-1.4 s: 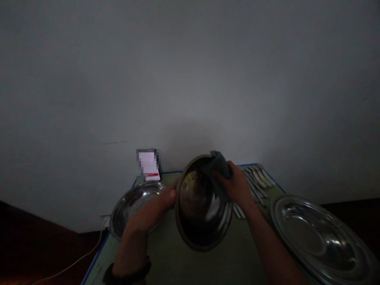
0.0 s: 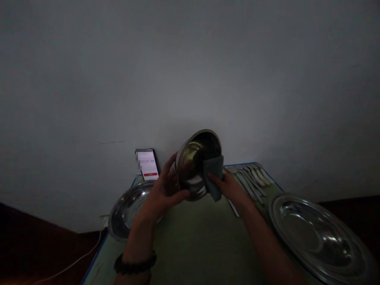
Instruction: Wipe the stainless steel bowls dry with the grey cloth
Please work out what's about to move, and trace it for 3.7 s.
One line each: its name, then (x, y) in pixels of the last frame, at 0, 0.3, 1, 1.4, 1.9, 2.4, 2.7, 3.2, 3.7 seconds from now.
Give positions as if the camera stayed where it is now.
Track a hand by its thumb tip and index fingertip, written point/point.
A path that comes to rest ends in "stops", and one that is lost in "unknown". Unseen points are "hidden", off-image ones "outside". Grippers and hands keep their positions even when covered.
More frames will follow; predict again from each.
small deep stainless steel bowl: (196, 164) (202, 210) (199, 181) (202, 187) (216, 193) (218, 189) (196, 177) (214, 189) (222, 191)
grey cloth: (213, 174) (214, 168) (218, 161) (216, 173) (206, 174) (213, 175) (188, 197) (198, 186) (216, 172)
left hand: (188, 193)/(175, 155) (189, 198)/(192, 176) (187, 189)/(190, 177) (200, 190)/(199, 173) (200, 182)/(206, 179) (206, 177)/(209, 167) (186, 171)/(186, 163) (195, 173)/(199, 162) (205, 177)/(204, 161)
right hand: (210, 171)/(209, 180) (213, 175)/(214, 174) (217, 164)/(226, 155) (218, 169)/(220, 167) (199, 177)/(198, 167) (203, 175)/(209, 160) (192, 197)/(185, 186) (198, 183)/(195, 171) (218, 170)/(215, 162)

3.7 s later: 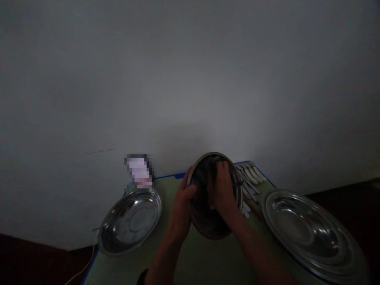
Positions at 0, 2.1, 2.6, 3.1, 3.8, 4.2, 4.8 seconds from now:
small deep stainless steel bowl: (214, 196) (188, 172) (168, 176) (195, 200) (208, 205) (210, 198) (188, 184)
grey cloth: (208, 176) (174, 192) (187, 178) (210, 167) (202, 168) (199, 169) (167, 197)
left hand: (195, 183)/(195, 166) (165, 184)/(165, 162) (145, 173)/(155, 162) (173, 182)/(182, 177) (177, 174)/(194, 172) (182, 172)/(198, 167) (158, 171)/(167, 174)
right hand: (209, 174)/(206, 165) (176, 199)/(169, 189) (190, 184)/(185, 181) (211, 167)/(212, 164) (195, 181)/(190, 162) (190, 181)/(194, 159) (166, 217)/(154, 192)

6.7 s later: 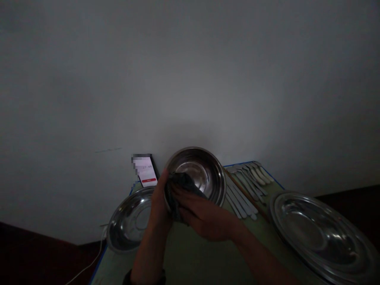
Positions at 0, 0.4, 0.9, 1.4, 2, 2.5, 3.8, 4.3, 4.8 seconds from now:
small deep stainless steel bowl: (195, 181) (178, 179) (182, 182) (176, 178) (188, 197) (189, 195) (191, 194) (204, 193) (220, 198)
grey cloth: (180, 191) (192, 191) (214, 166) (205, 167) (220, 172) (218, 199) (213, 205) (202, 187) (199, 192)
left hand: (169, 168)/(177, 170) (148, 167)/(158, 164) (149, 168)/(159, 165) (145, 167)/(156, 163) (167, 174)/(175, 173) (167, 174)/(175, 176) (171, 174)/(178, 170) (179, 174)/(189, 168) (191, 174)/(206, 175)
right hand: (178, 212)/(166, 188) (193, 210)/(183, 199) (210, 174)/(215, 153) (223, 194)/(202, 174) (231, 164)/(223, 160) (221, 169)/(220, 172) (221, 193)/(218, 187) (203, 180)/(204, 172) (204, 178)/(195, 176)

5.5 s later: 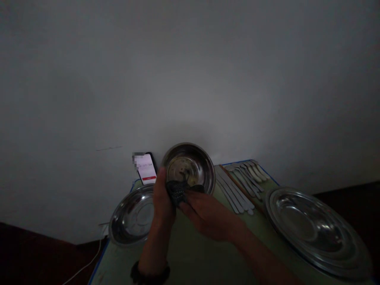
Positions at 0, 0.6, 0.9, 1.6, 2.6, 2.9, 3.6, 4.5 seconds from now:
small deep stainless steel bowl: (188, 173) (206, 183) (213, 182) hidden (189, 191) (187, 177) (202, 182) (192, 173)
grey cloth: (181, 192) (210, 164) (205, 167) (196, 196) (194, 169) (185, 197) (198, 171) (219, 161)
left hand: (162, 167)/(174, 166) (183, 167)/(194, 164) (186, 167)/(201, 165) unknown
right hand: (181, 204)/(174, 200) (207, 177)/(201, 164) (203, 173)/(199, 159) (200, 203)/(196, 205) (202, 180)/(191, 174) (187, 212)/(182, 205) (197, 179)/(194, 167) (214, 166)/(210, 170)

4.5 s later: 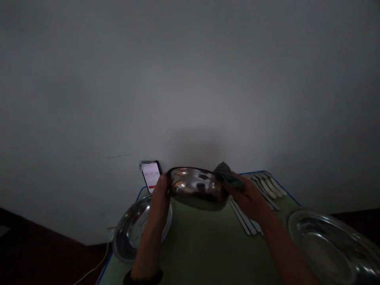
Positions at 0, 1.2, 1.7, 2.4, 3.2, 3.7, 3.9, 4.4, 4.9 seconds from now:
small deep stainless steel bowl: (198, 188) (205, 214) (203, 241) (204, 218) (210, 235) (210, 218) (208, 218) (201, 210) (197, 209)
grey cloth: (227, 177) (234, 207) (224, 228) (238, 207) (237, 219) (245, 207) (246, 205) (242, 201) (237, 203)
right hand: (222, 181)/(218, 185) (222, 186)/(214, 191) (205, 209)/(209, 216) (224, 183)/(225, 193) (220, 197)/(219, 204) (226, 186)/(224, 194) (229, 184)/(226, 193) (230, 176)/(225, 184) (223, 179)/(218, 186)

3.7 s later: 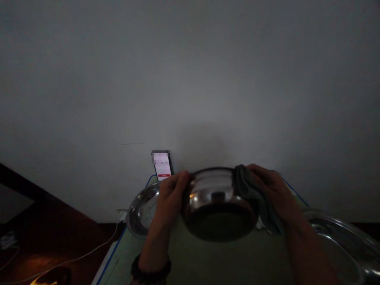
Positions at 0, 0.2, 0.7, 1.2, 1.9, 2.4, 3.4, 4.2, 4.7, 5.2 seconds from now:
small deep stainless steel bowl: (220, 204) (218, 204) (211, 196) (207, 195) (211, 201) (213, 228) (216, 212) (213, 203) (218, 204) (218, 207)
grey cloth: (255, 196) (256, 195) (252, 192) (248, 193) (240, 193) (231, 218) (250, 204) (246, 199) stops
left hand: (192, 173)/(190, 191) (189, 175)/(189, 189) (176, 166)/(181, 177) (181, 166)/(183, 175) (187, 167)/(190, 179) (212, 193)/(206, 210) (198, 175)/(198, 187) (191, 170)/(191, 182) (196, 172)/(196, 183) (201, 174)/(198, 186)
right hand: (238, 176)/(234, 184) (241, 174)/(237, 183) (242, 167)/(235, 174) (235, 169)/(228, 176) (231, 168)/(226, 177) (211, 199)/(217, 203) (232, 180)/(234, 193) (233, 176)/(236, 189) (236, 175)/(236, 186) (233, 177)/(234, 189)

